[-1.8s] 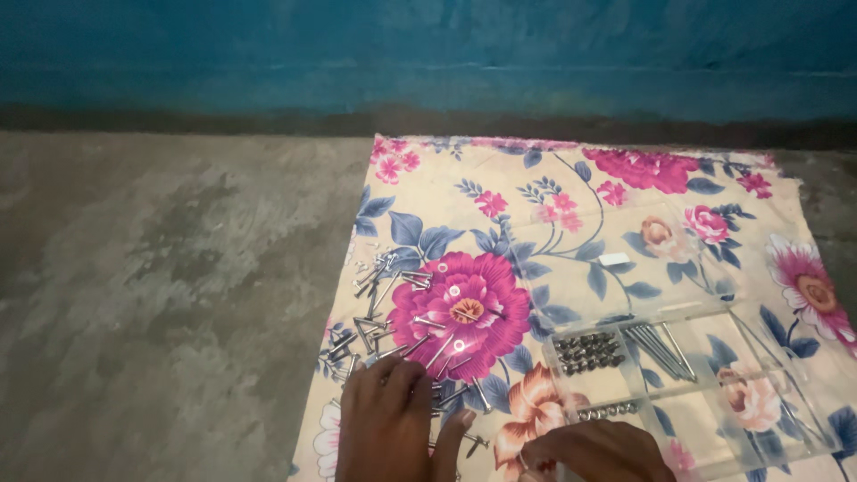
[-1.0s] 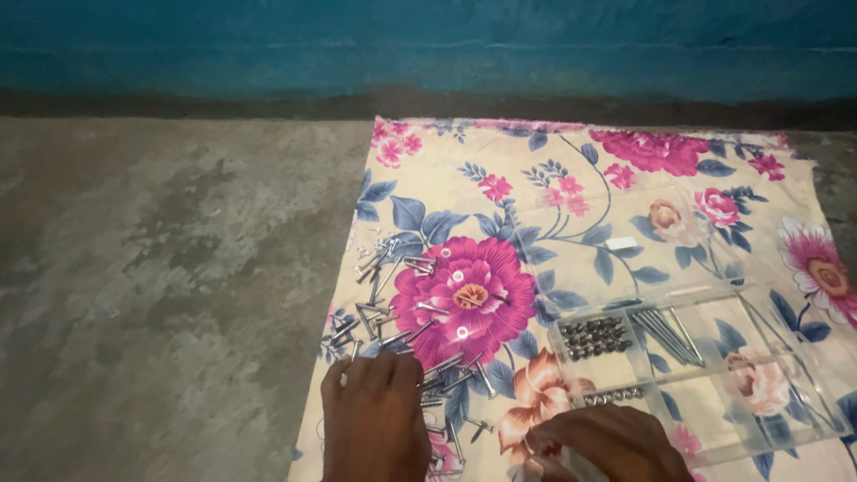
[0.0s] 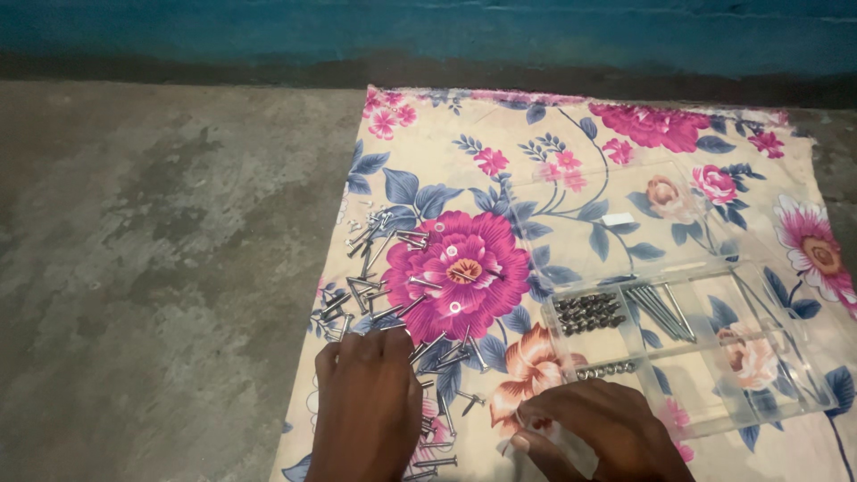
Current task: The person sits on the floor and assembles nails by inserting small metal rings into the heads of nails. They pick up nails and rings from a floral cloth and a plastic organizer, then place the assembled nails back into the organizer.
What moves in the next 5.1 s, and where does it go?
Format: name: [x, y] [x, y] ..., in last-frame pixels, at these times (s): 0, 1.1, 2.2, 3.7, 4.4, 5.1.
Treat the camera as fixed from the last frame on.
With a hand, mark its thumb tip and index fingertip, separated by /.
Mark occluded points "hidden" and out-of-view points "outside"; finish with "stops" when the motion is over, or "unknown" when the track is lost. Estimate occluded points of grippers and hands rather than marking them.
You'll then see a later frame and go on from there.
long silver nail: hidden hidden [520, 396] [545, 391] [540, 379] [547, 384]
left hand: [405, 376]/[408, 348] [453, 363]/[454, 359] [508, 399]/[513, 388] [505, 364]/[497, 427] [501, 380]/[513, 386] [499, 376]/[492, 428]
right hand: [530, 444]/[538, 411] [540, 424]/[542, 390] [566, 406]/[565, 389] [599, 400]/[593, 388] [589, 397]/[584, 374] [594, 399]/[600, 380]

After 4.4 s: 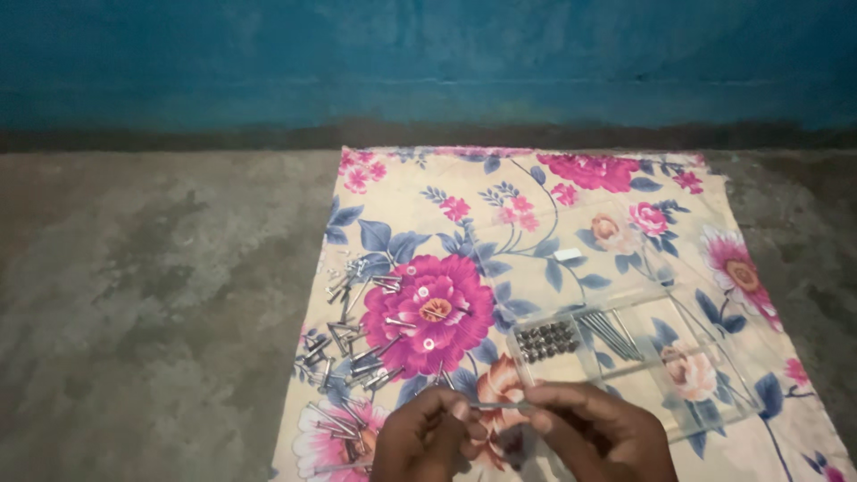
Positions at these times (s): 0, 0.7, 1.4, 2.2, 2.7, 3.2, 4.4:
long silver nail: [495, 404] [503, 410] [495, 411] [487, 405] [620, 331] [623, 327] [624, 339]
left hand: [460, 409]/[473, 414] [457, 404]/[453, 456] [454, 410]/[463, 423] [452, 412]/[461, 389] [450, 407]/[423, 348] [450, 404]/[433, 367] [452, 404]/[435, 368]
right hand: [540, 418]/[536, 397] [548, 421]/[553, 401] [537, 418]/[540, 407] [530, 419]/[519, 392] [640, 361]/[643, 345] [632, 357]/[638, 346] [595, 373]/[594, 341]

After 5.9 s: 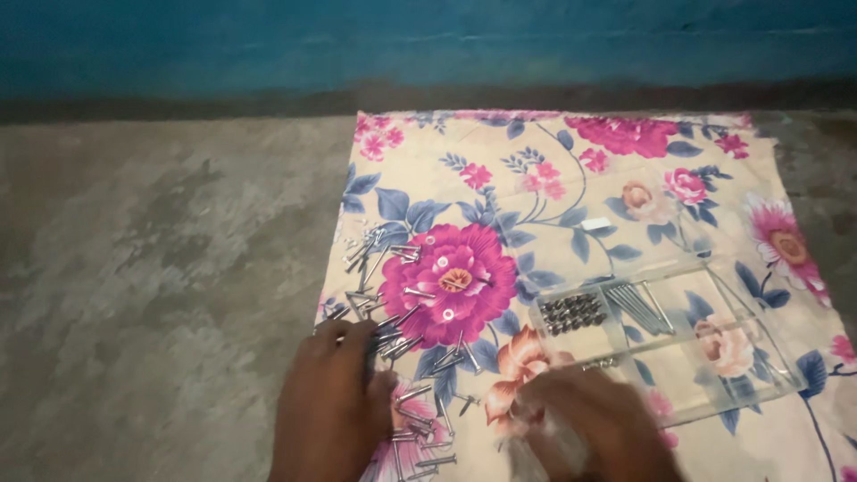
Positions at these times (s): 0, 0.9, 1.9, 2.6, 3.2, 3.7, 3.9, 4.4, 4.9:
left hand: [393, 376]/[371, 320] [438, 305]/[386, 247] [452, 432]/[404, 349] [445, 383]/[405, 324] [413, 403]/[421, 353] [415, 406]/[425, 357] [414, 399]/[424, 363] [417, 406]/[423, 370] [414, 392]/[420, 371]
right hand: [534, 420]/[534, 387] [482, 473]/[479, 451] [512, 461]/[511, 434] [504, 472]/[504, 444] [508, 447]/[508, 427] [507, 450]/[504, 427] [511, 447]/[509, 423] stops

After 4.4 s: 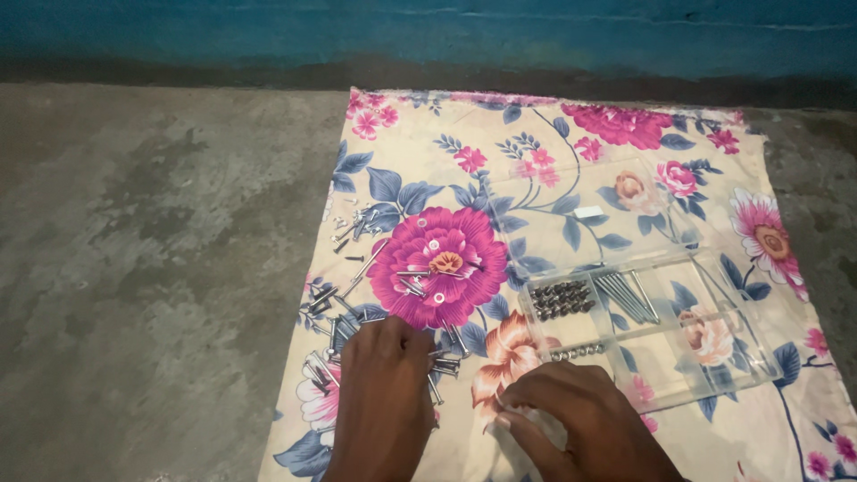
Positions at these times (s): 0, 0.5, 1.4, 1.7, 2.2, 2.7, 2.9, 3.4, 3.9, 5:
short silver nail: hidden hidden hidden hidden [480, 364] [486, 370] [487, 374] [491, 374] [491, 374] [516, 358]
left hand: [420, 383]/[427, 348] [418, 369]/[424, 349] [422, 385]/[420, 361] [435, 359]/[433, 341] [474, 377]/[477, 358] [476, 377]/[482, 364] [475, 381]/[476, 368] [471, 372]/[480, 367] [471, 379]/[477, 366] [490, 394]/[492, 341]
right hand: [515, 423]/[512, 404] [517, 422]/[515, 406] [517, 423]/[517, 407] [517, 422]/[514, 408] [512, 400]/[502, 364] [512, 395]/[489, 357] [508, 383]/[497, 364] [504, 381]/[501, 364] [504, 381]/[500, 364] [543, 345]/[529, 361]

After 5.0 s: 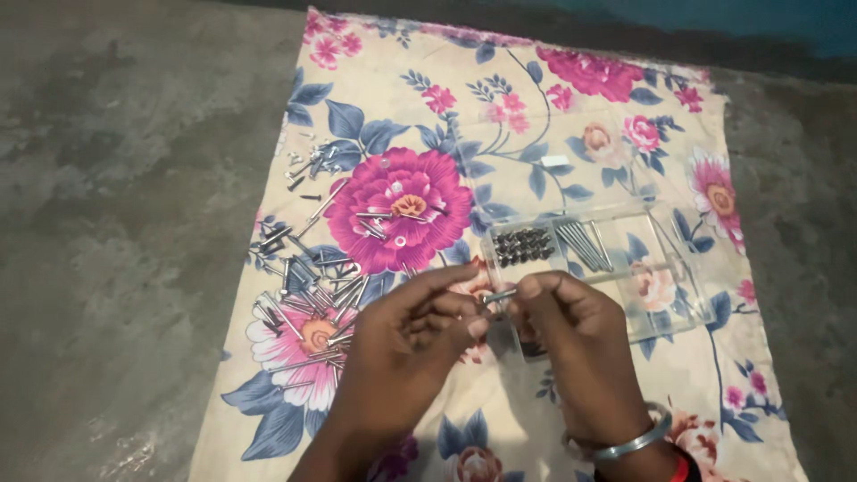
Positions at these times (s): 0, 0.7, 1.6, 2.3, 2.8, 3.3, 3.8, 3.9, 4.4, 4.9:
short silver nail: [499, 296] [480, 301] [583, 288] [597, 283] hidden hidden hidden hidden hidden hidden
short silver nail: hidden hidden hidden hidden hidden hidden [401, 319] [408, 291] [463, 311] [475, 314]
left hand: [479, 329]/[480, 277] [459, 317]/[464, 310] [342, 257]/[359, 251] [342, 255]/[356, 252] [382, 273]/[367, 221] [392, 242]/[392, 236] [400, 321]/[395, 301] [419, 298]/[411, 289] [453, 301]/[443, 293] [458, 312]/[455, 329]
right hand: [529, 283]/[512, 299] [502, 310]/[497, 297] [592, 296]/[603, 280] [611, 279]/[622, 279] [710, 232]/[594, 234] [646, 259]/[578, 274] [573, 278]/[550, 283] [530, 307]/[517, 306] [481, 335]/[474, 311] [484, 323]/[476, 304]

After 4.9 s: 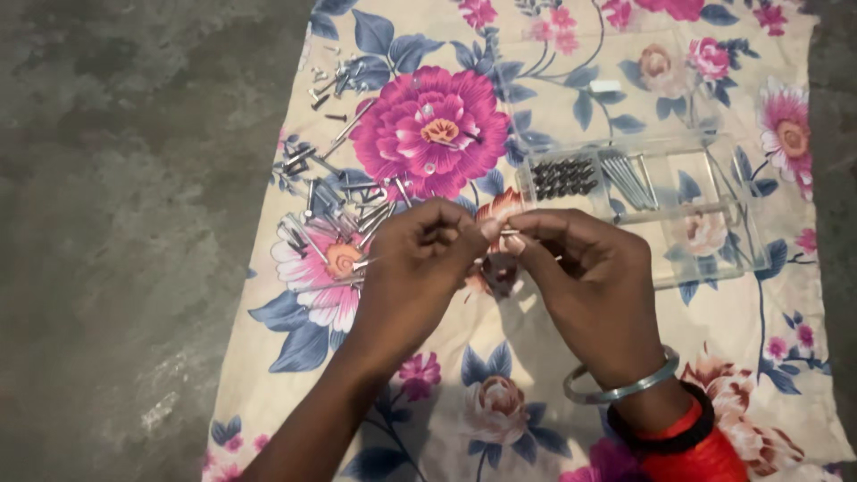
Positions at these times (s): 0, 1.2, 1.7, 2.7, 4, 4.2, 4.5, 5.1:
short silver nail: [506, 233] [516, 218] [517, 233] [648, 221] [650, 219] [647, 220] stops
left hand: [489, 229]/[483, 248] [476, 227]/[493, 216] [490, 230]/[515, 233] [465, 217]/[483, 219] [464, 216]/[482, 222] [463, 218]/[481, 226] stops
right hand: [515, 244]/[508, 223] [542, 233]/[537, 220] [526, 245]/[511, 224] [670, 229]/[675, 208] [658, 225]/[664, 200] [655, 232]/[651, 201] [646, 238]/[641, 203] [661, 225]/[660, 207]

